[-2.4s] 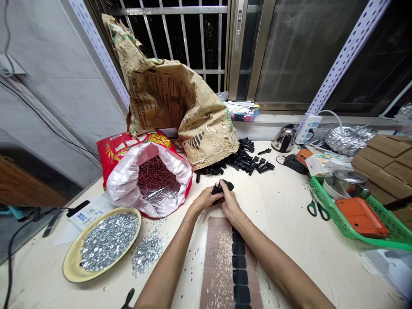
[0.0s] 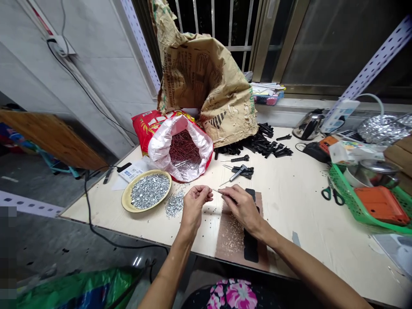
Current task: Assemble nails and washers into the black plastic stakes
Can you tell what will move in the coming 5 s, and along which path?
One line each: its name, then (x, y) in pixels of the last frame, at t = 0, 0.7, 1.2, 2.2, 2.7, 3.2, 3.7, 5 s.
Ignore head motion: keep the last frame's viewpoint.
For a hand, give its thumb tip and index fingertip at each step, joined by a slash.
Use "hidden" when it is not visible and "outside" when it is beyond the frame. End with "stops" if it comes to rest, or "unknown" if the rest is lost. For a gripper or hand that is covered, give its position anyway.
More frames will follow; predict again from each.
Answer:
black plastic stake with nail: (233, 198) (248, 202) (251, 202) (254, 204) (276, 208) (283, 205) (281, 204) (281, 218)
left hand: (208, 188)/(207, 189) (218, 192)/(217, 189) (222, 193)/(221, 190) (227, 196)/(226, 194) (248, 204)/(247, 200) (241, 202)/(240, 195) (240, 207)/(239, 195) (241, 207)/(239, 195)
right hand: (226, 196)/(217, 190) (230, 197)/(223, 193) (233, 196)/(231, 196) (236, 199)/(233, 199) (260, 206)/(255, 203) (265, 200)/(262, 199) (264, 208)/(261, 208) (265, 217)/(261, 218)

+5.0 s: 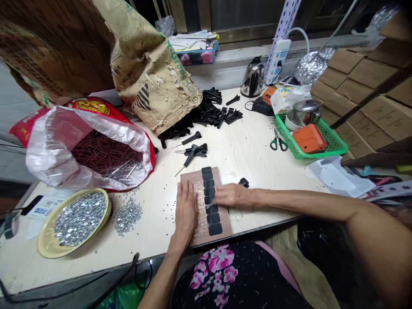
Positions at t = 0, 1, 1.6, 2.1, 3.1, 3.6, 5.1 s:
black plastic stake with nail: (230, 192) (253, 169) stops
black plastic stake with nail: (191, 156) (190, 160) (186, 166) (198, 180) (208, 181) (218, 185) (234, 197)
left hand: (196, 195)/(193, 183) (158, 206)/(160, 196) (141, 203)/(144, 203) (156, 191)/(160, 190) (174, 186)/(178, 186) (190, 187)/(192, 185) (194, 193)/(192, 182)
right hand: (218, 196)/(216, 198) (192, 168)/(188, 168) (167, 175)/(161, 174) (178, 188)/(172, 187) (189, 185)/(189, 186) (203, 185)/(202, 184) (220, 205)/(221, 207)

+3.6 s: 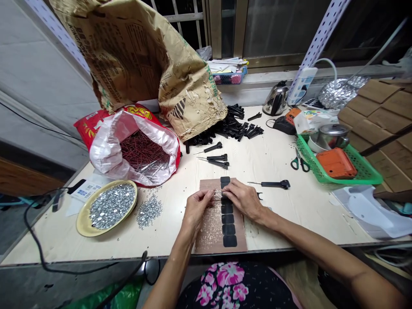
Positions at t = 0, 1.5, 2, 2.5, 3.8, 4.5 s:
black plastic stake with nail: (239, 194) (253, 209) (251, 196) (252, 197) hidden (287, 192)
black plastic stake with nail: (217, 157) (217, 157) (217, 157) (217, 157) (220, 157) (211, 184)
left hand: (213, 191)/(214, 190) (214, 198)/(212, 187) (213, 198)/(212, 188) (213, 199)/(212, 188) (157, 190)/(161, 190) (182, 184)/(181, 184)
right hand: (226, 191)/(223, 190) (239, 214)/(239, 216) (237, 200)/(238, 204) (238, 202)/(237, 203) (210, 155)/(208, 154) (195, 185)/(191, 184)

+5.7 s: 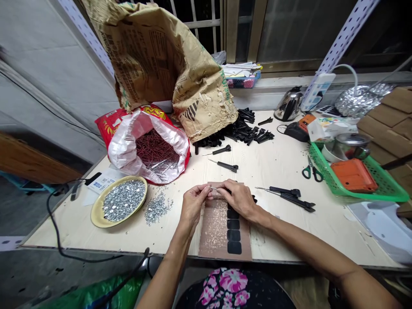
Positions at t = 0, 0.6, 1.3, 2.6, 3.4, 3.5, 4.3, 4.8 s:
black plastic stake with nail: (236, 193) (258, 214) (259, 210) (280, 192) stops
black plastic stake with nail: (227, 166) (227, 166) (227, 166) (227, 166) (223, 180) (221, 185) (225, 188) (228, 190)
left hand: (213, 189)/(211, 187) (224, 198)/(224, 187) (225, 198)/(224, 187) (218, 203)/(220, 192) (180, 192)/(181, 192) (182, 189)/(183, 190) (194, 192)/(195, 193) (202, 194)/(201, 197)
right hand: (220, 190)/(219, 191) (246, 212)/(246, 215) (248, 213)/(246, 218) (228, 164)/(229, 164) (206, 179)/(204, 178) (201, 187)/(201, 186) (209, 192)/(210, 193) (215, 193)/(216, 194)

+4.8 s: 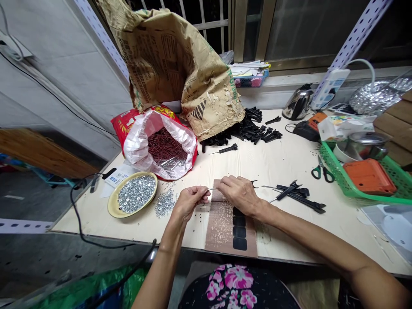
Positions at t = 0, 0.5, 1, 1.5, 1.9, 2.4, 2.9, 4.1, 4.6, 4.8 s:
black plastic stake with nail: (234, 187) (247, 189) (253, 191) (254, 192) (256, 192) (258, 192) (271, 190) (299, 189) (277, 196) (277, 207)
left hand: (209, 189)/(208, 192) (220, 187)/(219, 191) (225, 188)/(224, 192) (226, 189)/(224, 193) (229, 192)/(225, 199) (228, 190)/(226, 193) (229, 190)/(229, 182) (227, 194)/(227, 186) stops
right hand: (222, 188)/(222, 190) (232, 189)/(231, 190) (236, 189)/(235, 192) (234, 191)/(236, 191) (236, 193)/(235, 193) (237, 191)/(235, 191) (250, 190)/(249, 189) (272, 185)/(271, 186) (251, 195)/(251, 194) (250, 208)/(251, 210)

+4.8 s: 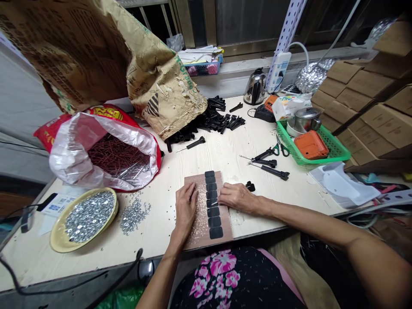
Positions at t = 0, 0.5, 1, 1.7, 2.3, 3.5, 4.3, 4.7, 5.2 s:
black plastic stake with nail: (234, 195) (240, 218) (235, 183) (235, 180) stops
black plastic stake with nail: (196, 142) (196, 142) (196, 142) (196, 142) (199, 152) (188, 177) (193, 181) (195, 182) (198, 182)
left hand: (196, 192)/(196, 184) (196, 192)/(197, 184) (196, 193)/(197, 184) (190, 196)/(192, 186) (141, 203)/(144, 201) (153, 189)/(155, 185) (162, 189)/(163, 189) (165, 191)/(166, 190) (171, 188)/(171, 186)
right hand: (220, 200)/(221, 201) (223, 222)/(225, 227) (218, 186)/(219, 187) (194, 155)/(195, 156) (189, 153)/(187, 152) (169, 183)/(171, 183) (173, 186)/(178, 187) (176, 187)/(181, 188) (180, 186)/(181, 186)

